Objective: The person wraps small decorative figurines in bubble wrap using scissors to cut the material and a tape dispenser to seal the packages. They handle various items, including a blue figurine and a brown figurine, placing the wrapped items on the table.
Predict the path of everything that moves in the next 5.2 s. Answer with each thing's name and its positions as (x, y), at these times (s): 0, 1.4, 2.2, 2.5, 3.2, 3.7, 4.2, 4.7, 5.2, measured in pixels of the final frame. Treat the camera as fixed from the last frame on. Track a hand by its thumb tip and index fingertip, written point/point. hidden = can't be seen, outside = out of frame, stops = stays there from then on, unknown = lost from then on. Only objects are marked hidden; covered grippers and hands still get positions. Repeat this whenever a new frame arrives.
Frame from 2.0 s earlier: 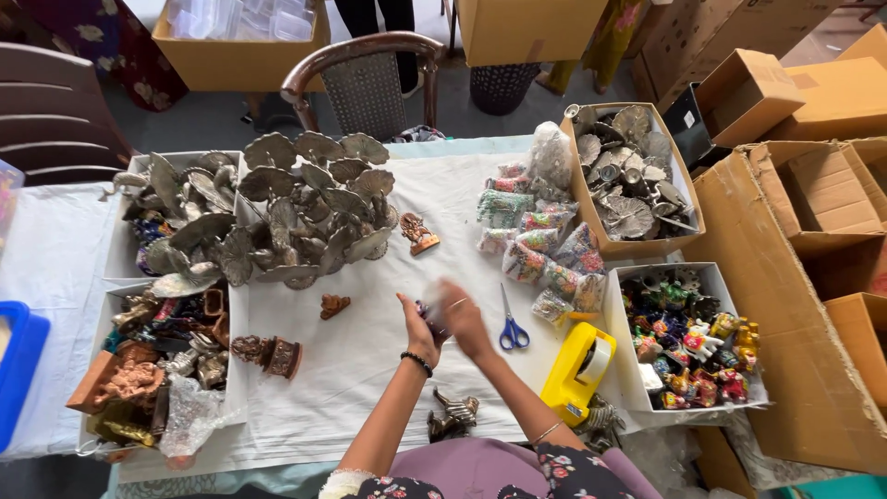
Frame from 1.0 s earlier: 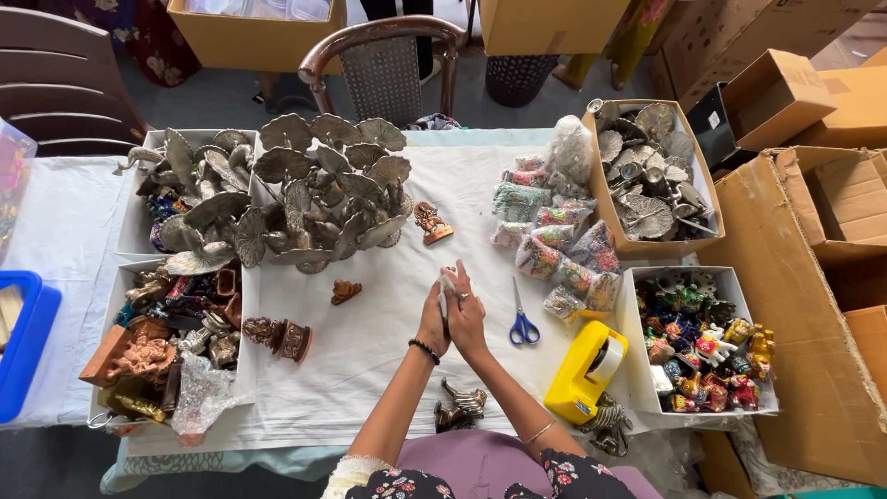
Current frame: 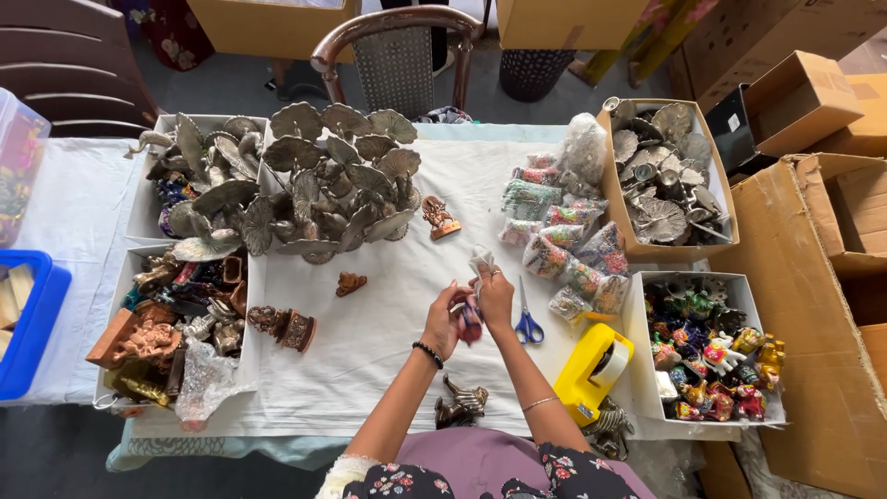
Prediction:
small blue and red figurine: (468, 323) (459, 315) (444, 324) (452, 325) (453, 326) (451, 325) (449, 325) (447, 324) (329, 298)
small white wiping cloth: (482, 263) (479, 347) (444, 309) (457, 319) (460, 303) (457, 294) (443, 323) (462, 313) (337, 295)
left hand: (452, 283)/(469, 291) (446, 300)/(452, 305) (424, 279)/(445, 296) (438, 287)/(457, 299) (427, 279)/(450, 299) (444, 289)/(468, 301) (440, 302)/(455, 306) (441, 318)/(441, 321) (307, 314)/(316, 307)
right hand: (482, 262)/(476, 272) (478, 321)/(474, 321) (452, 324)/(449, 299) (462, 323)/(465, 304) (465, 298)/(468, 297) (456, 296)/(459, 294) (445, 342)/(437, 307) (455, 311)/(459, 326) (337, 306)/(330, 282)

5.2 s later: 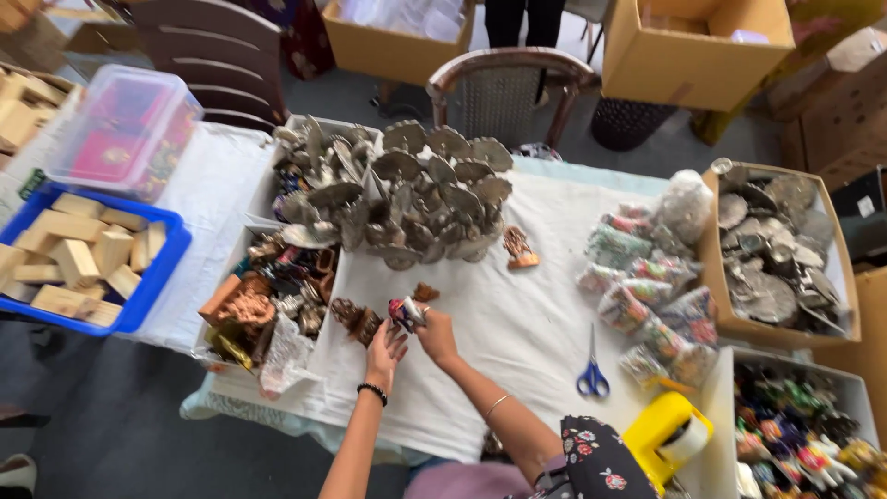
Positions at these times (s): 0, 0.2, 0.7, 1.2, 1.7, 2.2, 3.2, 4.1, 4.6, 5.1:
small white wiping cloth: (414, 312) (405, 317) (473, 301) (507, 266) (503, 346) (582, 369) (761, 420) (764, 464) (747, 459) (747, 459)
copper deity figurine with flat base: (520, 248) (520, 248) (520, 248) (516, 249) (498, 328) (507, 313) (516, 344) (512, 364) (520, 373) (532, 371)
left hand: (382, 324)/(389, 319) (368, 312)/(387, 309) (383, 317)/(381, 314) (409, 328)/(418, 328) (490, 313)/(477, 301) (503, 306)/(507, 301) (505, 324)/(515, 332) (513, 370)/(508, 361) (521, 387)/(512, 366) (527, 387)/(531, 364)
right hand: (413, 323)/(411, 299) (401, 322)/(401, 301) (454, 305)/(465, 294) (524, 270)/(514, 260) (515, 352)/(501, 341) (517, 370)/(502, 341) (730, 413)/(767, 415) (765, 475)/(762, 460) (713, 429)/(750, 416) (534, 383)/(530, 378)

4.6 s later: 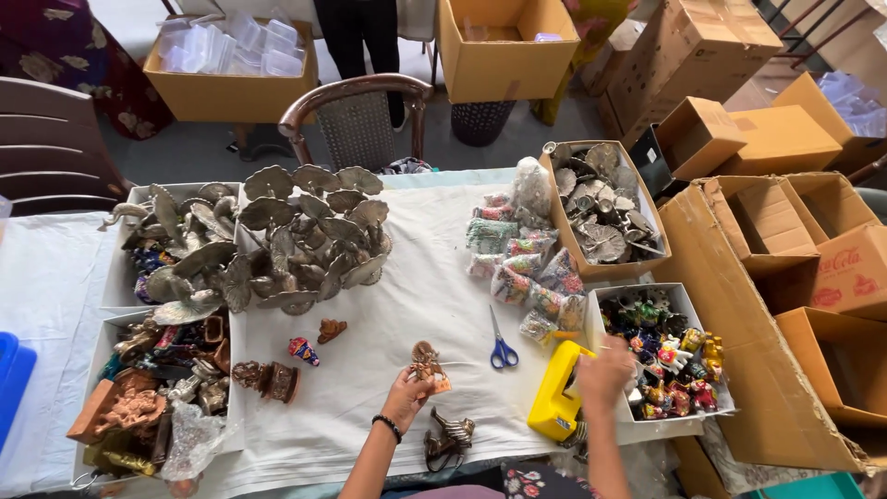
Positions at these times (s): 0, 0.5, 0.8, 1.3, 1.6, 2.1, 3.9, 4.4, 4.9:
copper deity figurine with flat base: (428, 367) (435, 362) (422, 356) (422, 344) (420, 330) (431, 340) (403, 336) stops
clear bubble wrap sheet: hidden hidden hidden hidden hidden hidden (469, 335) (440, 331) (465, 336)
left hand: (430, 380)/(420, 364) (433, 377)/(434, 356) (420, 379)/(416, 361) (420, 366)/(417, 356) (417, 357)/(413, 350) (425, 367)/(422, 360) (427, 313)/(473, 302) (393, 314)/(443, 299) (422, 312)/(468, 307)
right hand: (585, 357)/(605, 337) (440, 371)/(438, 369) (428, 366)/(447, 343) (443, 368)/(440, 352) (593, 367)/(609, 363) (572, 455)/(581, 462) unknown

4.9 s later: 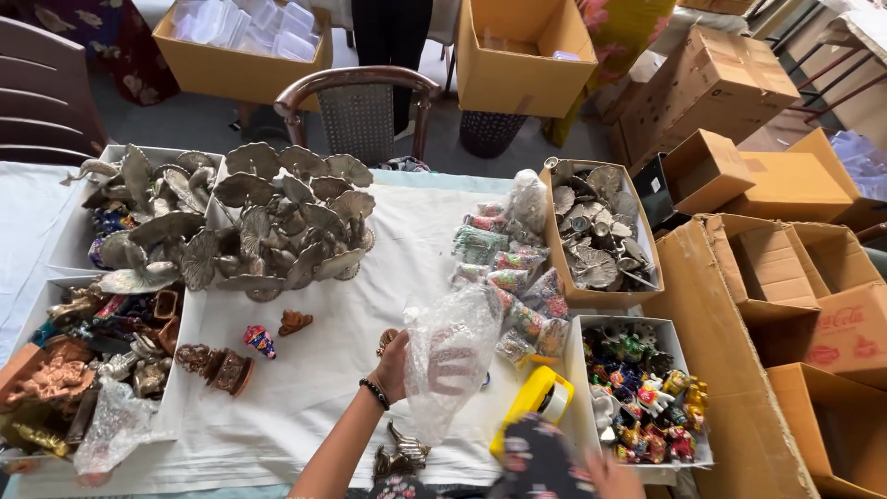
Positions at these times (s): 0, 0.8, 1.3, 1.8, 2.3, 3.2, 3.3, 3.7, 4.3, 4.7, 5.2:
clear bubble wrap sheet: (449, 358) (385, 372) (368, 315) (393, 322) (386, 268) (410, 328) (412, 343) (406, 329) (323, 351) (346, 328) (326, 348)
left hand: (408, 324)/(458, 327) (374, 339)/(419, 344) (370, 297)/(404, 293) (333, 285)/(348, 268) (252, 284)/(250, 232) (410, 415)/(426, 389) (403, 411)/(424, 380) (365, 373)/(399, 351) (363, 404)/(363, 370) (368, 393)/(394, 367) (364, 402)/(376, 373)

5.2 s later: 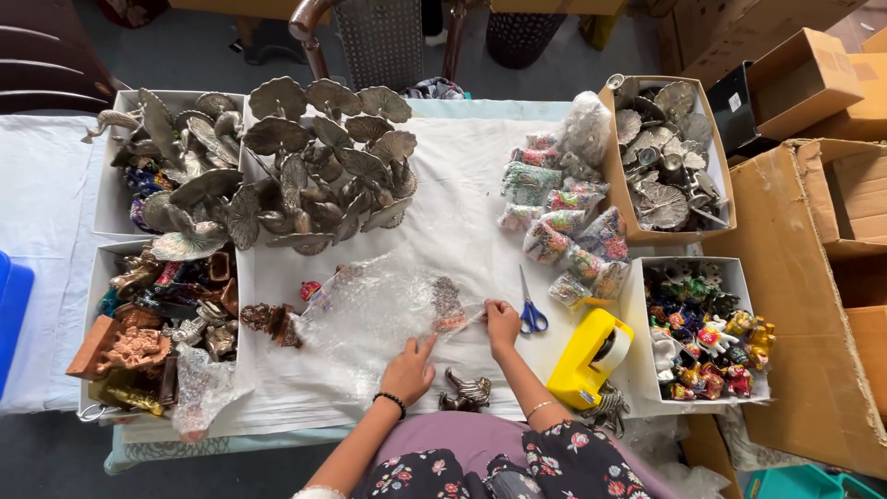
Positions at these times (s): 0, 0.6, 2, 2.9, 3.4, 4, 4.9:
copper deity figurine with flat base: (448, 305) (448, 305) (448, 305) (487, 339) (479, 318) (495, 317) (486, 317)
clear bubble wrap sheet: (377, 310) (392, 274) (405, 253) (402, 273) (396, 296) (410, 296) (415, 303)
left hand: (426, 363)/(433, 334) (470, 277)/(468, 252) (394, 301)/(393, 279) (372, 325)/(378, 318) (368, 378)/(378, 368) (374, 376)/(370, 368) (380, 386)/(379, 372)
right hand: (486, 298)/(485, 302) (474, 299)/(476, 295) (488, 282)/(490, 289) (515, 360)/(500, 357) (498, 345)/(488, 342) (522, 350)/(508, 344) (521, 309)/(522, 302)

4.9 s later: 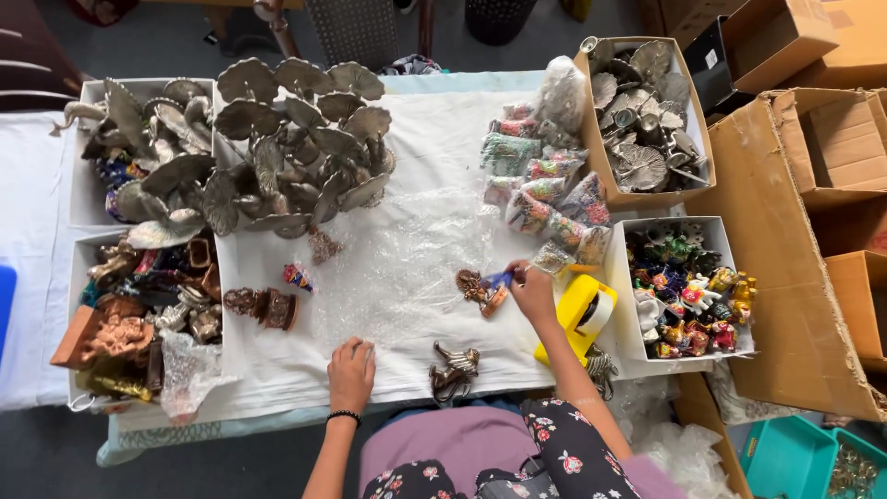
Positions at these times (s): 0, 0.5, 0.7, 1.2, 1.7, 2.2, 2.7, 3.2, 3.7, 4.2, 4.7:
clear bubble wrap sheet: (402, 277) (397, 271) (400, 273) (391, 271) (390, 277) (386, 279) (386, 278) (391, 276) (391, 276) (389, 274) (384, 270)
blue-handled scissors: (500, 279) (502, 324) (505, 321) (501, 320) (478, 353) (439, 344) (442, 343) (434, 334) (430, 332) (417, 322) (414, 316)
left hand: (371, 358)/(370, 344) (381, 364)/(381, 349) (382, 363)/(378, 356) (401, 324)/(408, 328) (402, 328)/(402, 339) (401, 328)/(400, 342) (399, 329)/(405, 335) (398, 331)/(403, 335) (393, 328)/(396, 335) (394, 328)/(391, 343) (380, 330)/(385, 331)
right hand: (507, 278)/(507, 271) (499, 338)/(501, 317) (501, 336)/(505, 318) (502, 338)/(503, 313) (469, 363)/(461, 368) (427, 351)/(429, 367) (435, 349)/(434, 367) (426, 343)/(425, 358) (420, 336)/(421, 352) (400, 322)/(403, 335) (396, 313)/(402, 329)

